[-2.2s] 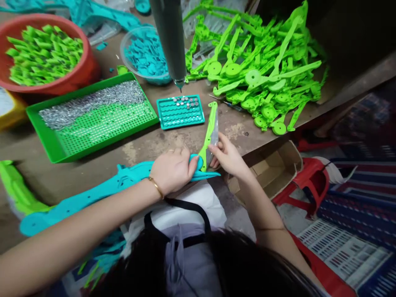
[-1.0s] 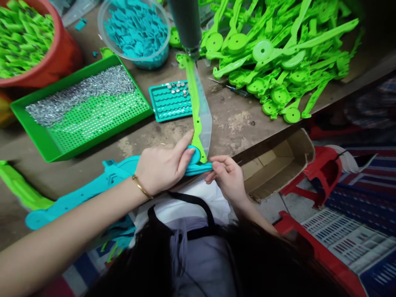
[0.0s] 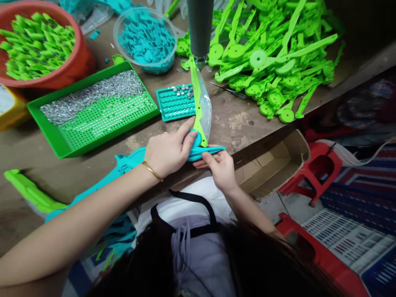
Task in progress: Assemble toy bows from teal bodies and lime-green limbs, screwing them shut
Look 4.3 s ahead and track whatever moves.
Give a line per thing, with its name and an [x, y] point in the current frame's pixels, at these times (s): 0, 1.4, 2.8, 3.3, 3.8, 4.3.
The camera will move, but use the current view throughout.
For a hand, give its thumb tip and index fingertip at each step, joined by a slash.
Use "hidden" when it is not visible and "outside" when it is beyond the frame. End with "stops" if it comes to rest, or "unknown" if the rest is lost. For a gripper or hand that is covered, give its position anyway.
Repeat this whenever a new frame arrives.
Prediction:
teal toy bow with lime-green limbs: [128, 167] [146, 182] [164, 160] [170, 147] [177, 148] [174, 172]
left hand: [195, 133]/[187, 119] [177, 147]/[170, 154] unknown
right hand: [202, 152]/[205, 148] [201, 154]/[200, 152] [162, 160]/[170, 166] [217, 182]/[219, 183] [120, 228]/[137, 223] [112, 239]/[135, 228]

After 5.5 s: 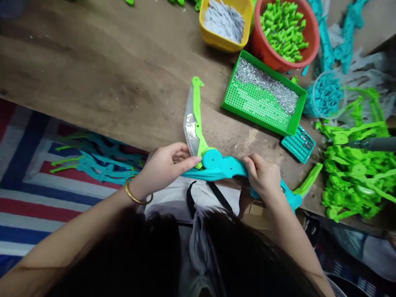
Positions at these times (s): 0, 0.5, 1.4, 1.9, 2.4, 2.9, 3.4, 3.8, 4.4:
teal toy bow with lime-green limbs: [259, 177] [256, 177] [255, 178] [257, 179] [259, 178] [259, 177] [256, 176] [258, 176] [257, 187]
left hand: [200, 159]/[195, 159] [201, 182]/[192, 177] [195, 183]/[200, 177] [195, 182]/[199, 178] [197, 182]/[200, 181] [195, 185]/[201, 184] [200, 191]/[194, 175] [200, 182]/[201, 191] [201, 184]/[198, 192]
right hand: [241, 158]/[245, 167] [250, 163]/[249, 171] [239, 160]/[244, 170] [237, 160]/[241, 167] [207, 173]/[211, 158] [211, 177]/[216, 165] [217, 173]/[216, 164] [213, 173]/[216, 166] [206, 168]/[213, 171]

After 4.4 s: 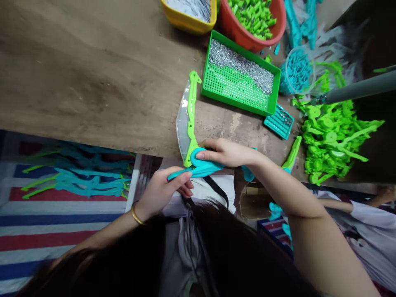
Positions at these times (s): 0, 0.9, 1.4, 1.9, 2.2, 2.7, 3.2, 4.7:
teal toy bow with lime-green limbs: [247, 167] [241, 165] [236, 163] [228, 154] [221, 146] [224, 141] [217, 141] [222, 145]
left hand: [193, 174]/[191, 182] [176, 179]/[171, 194] [170, 136]/[166, 128] [173, 128]/[159, 103] [241, 162]/[245, 145] [245, 150]/[237, 134] [237, 149]/[232, 135] [241, 149]/[232, 137]
right hand: [194, 157]/[203, 159] [209, 161]/[216, 160] [205, 156]/[209, 155] [287, 129]/[282, 131] [334, 93]/[329, 91] unknown

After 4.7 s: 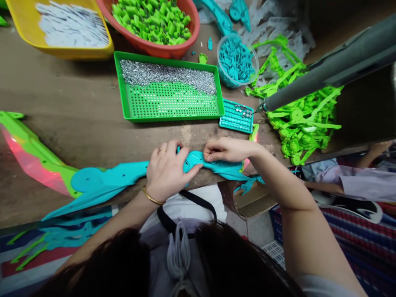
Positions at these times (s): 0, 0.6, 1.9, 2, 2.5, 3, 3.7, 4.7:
teal toy bow with lime-green limbs: [176, 167] [176, 164] [177, 164] [176, 165] [201, 167] [210, 163] [209, 166] [206, 161]
grey electric screwdriver: [322, 73] [322, 73] [322, 73] [322, 73] [306, 23] outside outside hidden
left hand: [199, 164]/[188, 152] [199, 164]/[188, 151] [199, 163]/[189, 151] [199, 163]/[188, 150] [146, 139]/[137, 129] [88, 123]/[79, 105] [96, 125]/[93, 119] [90, 117]/[94, 112]
right hand: [207, 161]/[209, 162] [206, 161]/[209, 163] [206, 159]/[207, 155] [228, 142]/[229, 138] [252, 32]/[255, 16] outside outside outside

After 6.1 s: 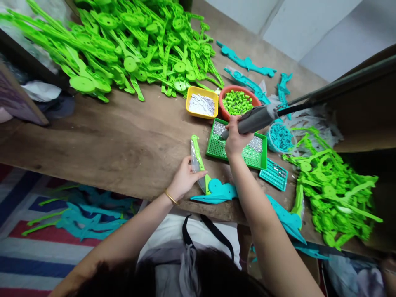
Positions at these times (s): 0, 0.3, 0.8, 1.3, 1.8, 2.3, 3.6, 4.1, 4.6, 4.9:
grey electric screwdriver: [252, 120] [252, 121] [263, 147] [243, 153] [262, 124] [258, 124] [269, 170] [278, 149] [267, 133] [265, 134]
right hand: [233, 115]/[236, 119] [232, 116]/[234, 118] [231, 142]/[240, 127] [210, 153]/[219, 138] [242, 120]/[245, 117] [237, 121]/[237, 119] [228, 170]/[235, 157] [243, 146]/[254, 137] [245, 128]/[244, 125] [245, 128]/[251, 126]

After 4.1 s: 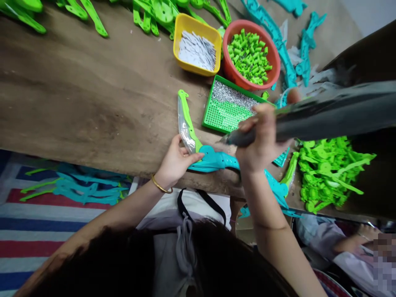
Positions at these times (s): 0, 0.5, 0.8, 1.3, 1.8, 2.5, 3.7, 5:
grey electric screwdriver: [312, 118] [288, 97] [285, 98] [298, 174] [267, 156] [288, 99] hidden [306, 163]
left hand: [207, 155]/[190, 137] [207, 155]/[190, 138] [207, 155]/[191, 138] [202, 149]/[192, 137] [202, 148]/[192, 139] [197, 162]/[190, 161] [196, 162]/[187, 164] [214, 164]/[210, 150]
right hand: [257, 112]/[275, 99] [258, 87]/[257, 85] [260, 87]/[267, 86] [234, 163]/[264, 138] [218, 148]/[237, 126] [258, 92]/[257, 93] unknown

